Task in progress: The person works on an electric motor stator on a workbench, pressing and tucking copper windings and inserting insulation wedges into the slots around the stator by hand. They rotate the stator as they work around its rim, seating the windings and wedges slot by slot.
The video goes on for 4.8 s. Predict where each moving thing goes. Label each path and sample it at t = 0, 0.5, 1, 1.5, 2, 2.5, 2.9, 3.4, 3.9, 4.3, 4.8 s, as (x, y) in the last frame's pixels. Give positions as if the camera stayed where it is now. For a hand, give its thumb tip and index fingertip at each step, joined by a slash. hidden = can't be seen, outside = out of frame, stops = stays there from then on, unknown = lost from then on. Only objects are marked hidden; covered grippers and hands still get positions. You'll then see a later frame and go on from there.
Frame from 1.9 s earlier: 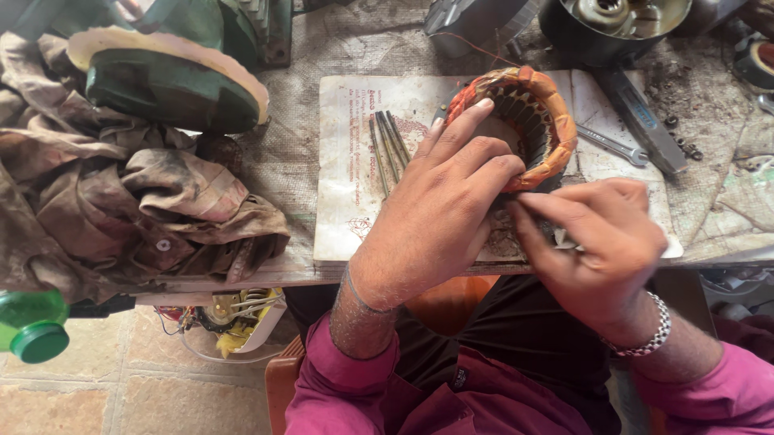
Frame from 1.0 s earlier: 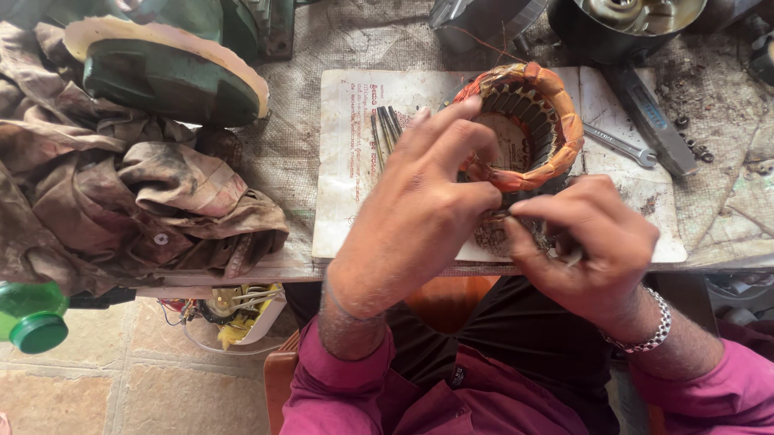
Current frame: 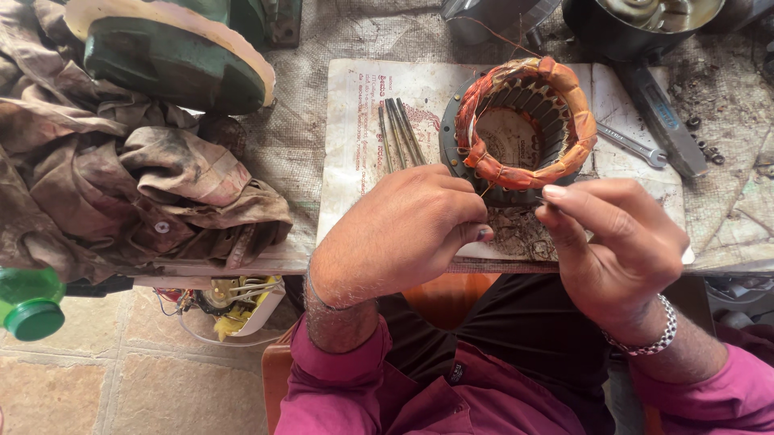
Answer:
thin flat metal blade: (532, 203) (511, 196) (504, 193) (500, 193) (493, 190) (504, 192) (504, 186) (508, 186) (506, 192) (504, 192) (493, 187)
left hand: (481, 237)/(473, 230) (481, 227)/(470, 217) (482, 227)/(470, 221) (480, 231)/(472, 225) (480, 234)/(467, 231) (488, 229)/(470, 229) (487, 229)/(471, 227) (494, 228)/(474, 229) (487, 230)/(472, 229) (485, 230)/(471, 229) (480, 231)/(474, 228)
right hand: (541, 206)/(557, 188) (530, 211)/(538, 192) (535, 215)/(522, 198) (540, 230)/(514, 195) (529, 236)/(506, 197) (531, 235)/(509, 197) (530, 218)/(515, 186) (537, 216)/(528, 189) (540, 230)/(518, 199) (537, 233)/(513, 201) (523, 227)/(504, 196)

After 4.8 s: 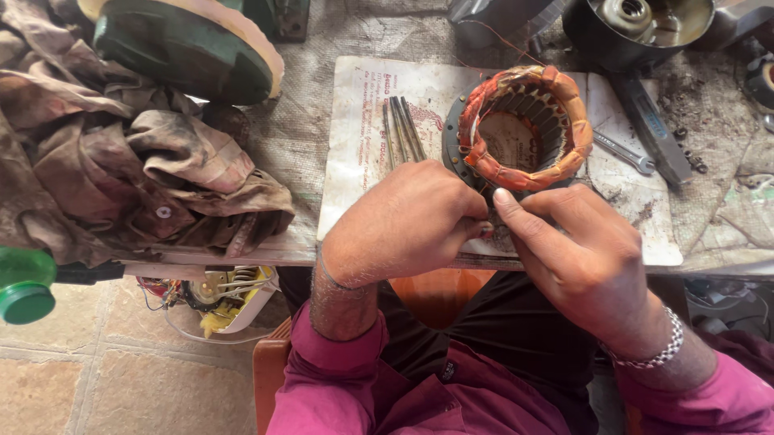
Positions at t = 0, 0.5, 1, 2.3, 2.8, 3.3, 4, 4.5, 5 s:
thin flat metal blade: (490, 187) (493, 199) hidden (525, 196) (530, 190) (540, 184) (548, 179) (540, 178) (550, 174)
left hand: (475, 230)/(469, 227) (464, 245)/(463, 242) (469, 209)/(458, 201) (481, 196)/(492, 150) (481, 191)/(494, 154) (485, 191)/(496, 149) (485, 189)/(498, 130) (480, 186)/(500, 124) (475, 183)/(507, 132)
right hand: (517, 227)/(500, 196) (518, 238)/(500, 206) (529, 216)/(524, 201) (549, 204)/(561, 196) (555, 207)/(555, 195) (563, 204)/(551, 190) (567, 199)/(556, 183) (560, 194)/(545, 183) (562, 195)/(570, 186)

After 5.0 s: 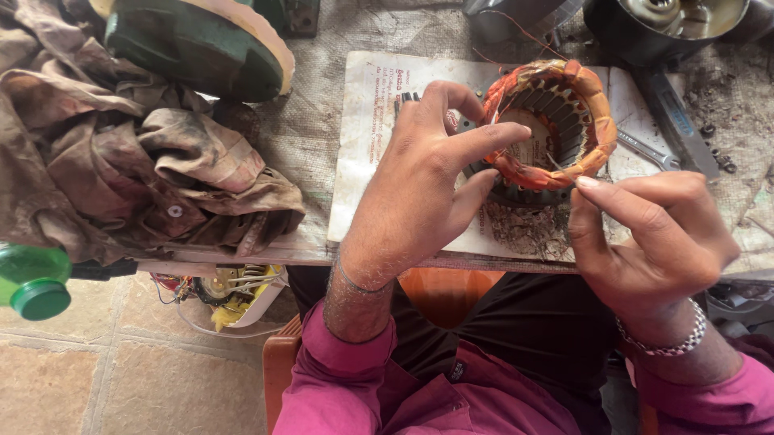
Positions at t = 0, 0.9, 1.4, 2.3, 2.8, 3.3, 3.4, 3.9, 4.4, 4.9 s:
thin flat metal blade: (566, 173) (529, 196) (530, 199) (531, 198) (534, 201) (536, 202) (539, 203) (554, 205) (533, 200) (536, 200)
left hand: (488, 181)/(523, 129) (498, 194)/(482, 84) (503, 200)/(479, 88) (491, 190)/(531, 105) (497, 199)/(523, 138) (502, 187)/(519, 164) (502, 180)/(517, 164) (500, 189)/(517, 165) (497, 183)/(515, 152) (498, 195)/(516, 154)
right hand: (578, 194)/(588, 186) (553, 213)/(549, 200) (548, 215)/(548, 191) (545, 214)/(549, 193) (551, 218)/(547, 193) (554, 214)/(564, 199) (558, 216)/(569, 202) (569, 212)/(585, 204) (556, 209)/(555, 210) (554, 206)/(559, 190)

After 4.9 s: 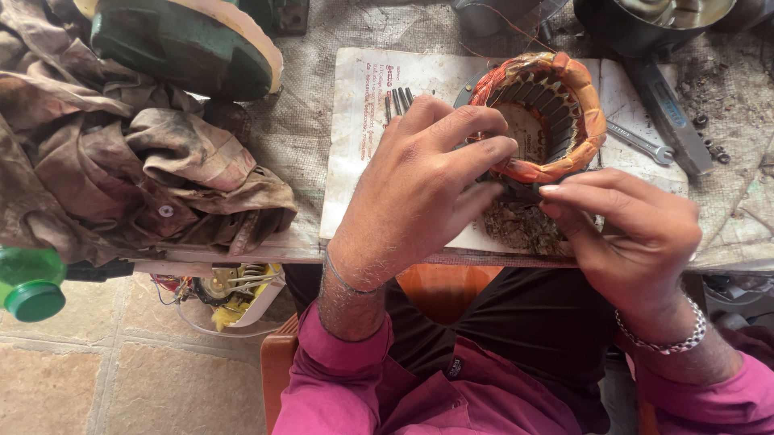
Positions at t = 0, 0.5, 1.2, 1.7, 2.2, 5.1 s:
thin flat metal blade: (531, 195) (532, 192) (530, 193) (562, 180) (573, 165) (562, 148)
left hand: (491, 191)/(508, 148) (474, 163)/(509, 143) (496, 184)/(509, 158) (486, 168)/(508, 148) (512, 150)/(521, 129) (491, 177)/(526, 159)
right hand: (549, 201)/(553, 184) (554, 197)/(556, 193) (548, 201)/(555, 186) (573, 194)/(589, 180) (594, 187)/(638, 172) unknown

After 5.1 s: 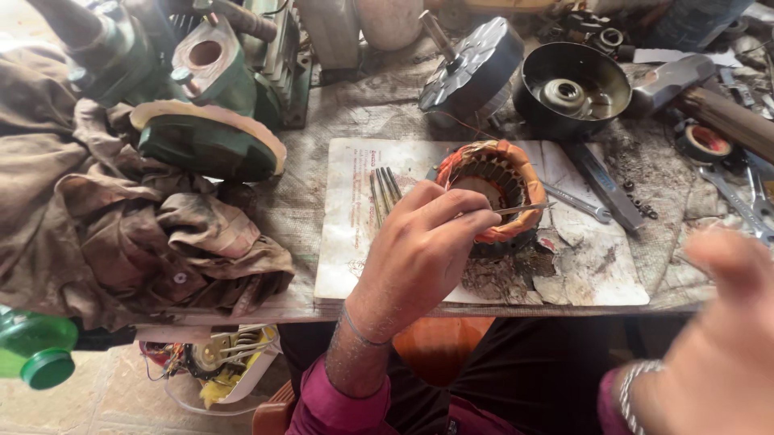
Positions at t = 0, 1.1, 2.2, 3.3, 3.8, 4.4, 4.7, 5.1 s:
copper-wound motor stator: (490, 193) (490, 177) (483, 186) (479, 195) (469, 187) (482, 184) stops
thin flat metal blade: (522, 208) (500, 225) hidden (486, 197) (483, 186) (506, 194) (490, 230) (483, 237)
left hand: (467, 235)/(494, 219) (476, 218)/(480, 213) (459, 239)/(446, 229) (444, 230)/(425, 236) (444, 241)/(431, 236) (443, 254)/(439, 244) (448, 257)/(445, 250) (453, 257)/(451, 243)

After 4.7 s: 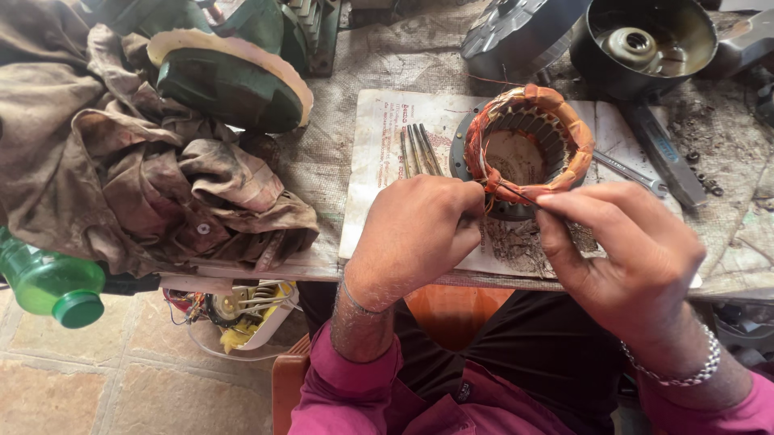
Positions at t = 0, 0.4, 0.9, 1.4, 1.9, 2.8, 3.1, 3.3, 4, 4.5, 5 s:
thin flat metal blade: (524, 199) (514, 206) (520, 214) (512, 208) (520, 207) (519, 213) (517, 211) (514, 209) (519, 202) (509, 197) (500, 196)
left hand: (474, 225)/(471, 217) (479, 225)/(478, 211) (492, 207)/(471, 209) (489, 208)/(475, 209) (490, 209)/(474, 211) (484, 213)/(475, 208) (485, 213)/(474, 207) (487, 212)/(473, 207) (491, 211)/(478, 209) (496, 211)/(477, 209) (481, 224)/(475, 228)
right hand: (540, 208)/(549, 192) (530, 214)/(537, 198) (538, 216)/(542, 204) (542, 223)/(531, 209) (533, 221)/(549, 207) (543, 223)/(545, 225) (540, 225)/(540, 223) (541, 224)/(542, 218) (560, 221)/(544, 210) (557, 223)/(531, 204) (543, 230)/(514, 198)

